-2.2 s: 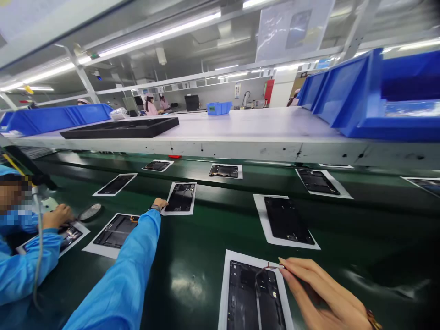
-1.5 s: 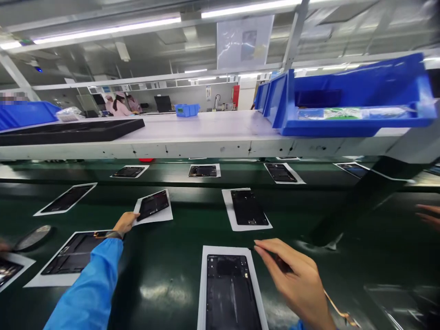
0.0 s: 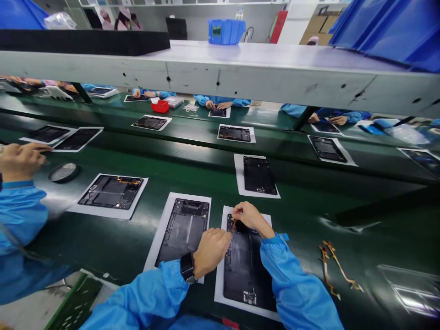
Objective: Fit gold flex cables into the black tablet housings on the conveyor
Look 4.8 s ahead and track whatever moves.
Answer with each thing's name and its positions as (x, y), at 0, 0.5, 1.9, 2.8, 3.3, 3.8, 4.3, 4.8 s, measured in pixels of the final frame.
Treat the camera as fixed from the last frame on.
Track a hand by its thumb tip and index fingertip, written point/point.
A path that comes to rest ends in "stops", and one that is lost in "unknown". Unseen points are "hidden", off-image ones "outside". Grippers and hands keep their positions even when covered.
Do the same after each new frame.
thin dark pry tool: hidden hidden hidden hidden hidden hidden (252, 247) (233, 248)
left hand: (230, 238)/(231, 242) (235, 239)/(235, 241) (233, 243)/(238, 242) (234, 250)/(238, 248) (234, 250)/(238, 247) (233, 251)/(236, 244) (230, 264)/(237, 249) (227, 250)/(236, 232)
right hand: (236, 216)/(233, 218) (233, 219)/(235, 216) (233, 219)/(235, 214) (233, 221)/(237, 214) (233, 221)/(238, 215) (247, 212)/(240, 212) (254, 242)/(253, 247) (240, 251)/(236, 254)

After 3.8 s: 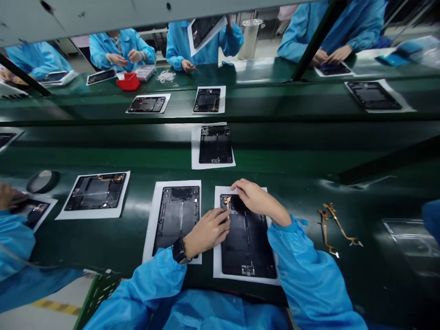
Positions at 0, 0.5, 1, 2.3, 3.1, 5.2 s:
gold flex cable: (228, 208) (222, 211) (213, 214) (200, 217) (202, 141) (202, 141)
gold flex cable: (325, 233) (325, 233) (325, 233) (325, 233) (325, 233) (298, 230)
thin dark pry tool: hidden (245, 227) (227, 229) (228, 229) (256, 232) hidden
left hand: (228, 231)/(231, 224) (226, 244)/(231, 229) (221, 232)/(228, 213) (228, 243)/(227, 210) (225, 210)/(225, 199) unknown
right hand: (238, 190)/(231, 192) (246, 222)/(246, 226) (234, 231)/(231, 234) (229, 231)/(227, 230) (262, 235)/(262, 229) (308, 212)/(302, 210)

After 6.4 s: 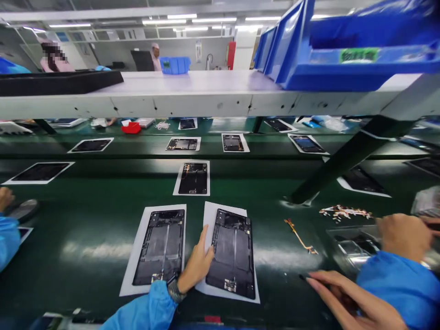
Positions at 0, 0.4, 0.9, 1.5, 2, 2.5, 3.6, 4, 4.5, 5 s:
left hand: (210, 247)/(208, 225) (226, 260)/(224, 235) (213, 241)/(217, 234) (216, 243)/(220, 243) (216, 241)/(222, 238) (217, 240)/(222, 236) (216, 244)/(220, 242) (217, 247)/(221, 244) stops

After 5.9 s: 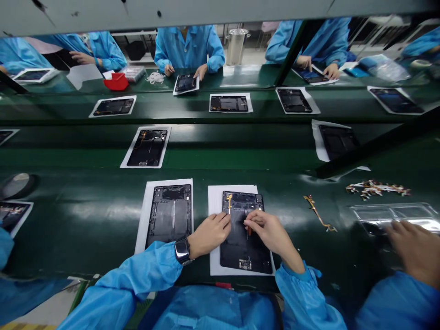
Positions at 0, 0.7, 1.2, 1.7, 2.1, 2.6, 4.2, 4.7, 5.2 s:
black tablet housing on white sheet: (170, 217) (170, 217) (170, 217) (170, 217) (170, 217) (170, 217) (170, 217) (170, 217) (170, 228)
black tablet housing on white sheet: (245, 232) (245, 232) (245, 232) (245, 232) (245, 232) (245, 232) (223, 174) (205, 149) (205, 149)
gold flex cable: (229, 205) (229, 209) (230, 209) (230, 209) (230, 210) (230, 210) (195, 139) stops
gold flex cable: (318, 214) (318, 214) (318, 214) (318, 214) (318, 214) (318, 214) hidden (271, 212) (267, 195)
thin dark pry tool: (249, 229) (241, 223) (228, 225) (226, 223) (225, 225) (227, 225) hidden hidden hidden
left hand: (227, 231)/(229, 226) (225, 238)/(232, 227) (218, 244)/(227, 232) (218, 247)/(226, 233) (218, 245)/(226, 233) (218, 246)/(226, 233) (223, 149)/(221, 145) (197, 138)/(193, 136) (169, 192)/(163, 192)
right hand: (246, 220)/(248, 224) (242, 224)/(238, 223) (234, 227)/(228, 226) (230, 225)/(225, 224) stops

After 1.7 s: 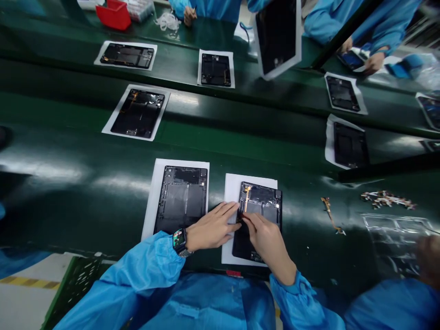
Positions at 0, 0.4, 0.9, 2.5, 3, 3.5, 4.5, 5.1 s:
black tablet housing on white sheet: (182, 200) (182, 200) (182, 200) (182, 200) (182, 200) (180, 212) (262, 235) (255, 229)
black tablet housing on white sheet: (258, 223) (258, 223) (258, 223) (270, 165) (217, 120) stops
gold flex cable: (246, 200) (246, 200) (245, 202) (205, 105) stops
gold flex cable: (332, 217) (332, 217) (332, 217) hidden (282, 206) (282, 190) hidden (240, 203)
thin dark pry tool: (243, 215) (243, 217) (244, 217) hidden hidden hidden (337, 263) hidden
left hand: (232, 237)/(242, 224) (232, 236)/(242, 225) (232, 236)/(243, 225) (246, 133)/(244, 127) (218, 113)/(213, 111) (182, 174)/(174, 173) (285, 209)/(285, 197) (241, 220)/(243, 218)

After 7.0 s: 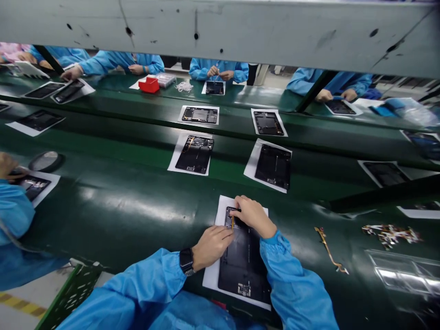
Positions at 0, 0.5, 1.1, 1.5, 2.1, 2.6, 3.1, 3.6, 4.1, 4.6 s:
thin dark pry tool: hidden hidden hidden hidden (245, 248) (232, 243) (228, 241) (227, 242) (230, 244) hidden
left hand: (232, 240)/(233, 239) (232, 243)/(234, 239) (232, 244)/(234, 240) (231, 246)/(233, 239) (226, 253)/(228, 246) (222, 243)/(226, 240) (223, 248)/(227, 231) stops
right hand: (232, 212)/(237, 208) (232, 214)/(235, 207) (232, 214)/(235, 206) (248, 211)/(241, 212) (247, 250)/(244, 250) (236, 247)/(232, 249) (231, 244)/(229, 245) (230, 246)/(228, 246) (232, 245)/(231, 245) (228, 243)/(226, 246)

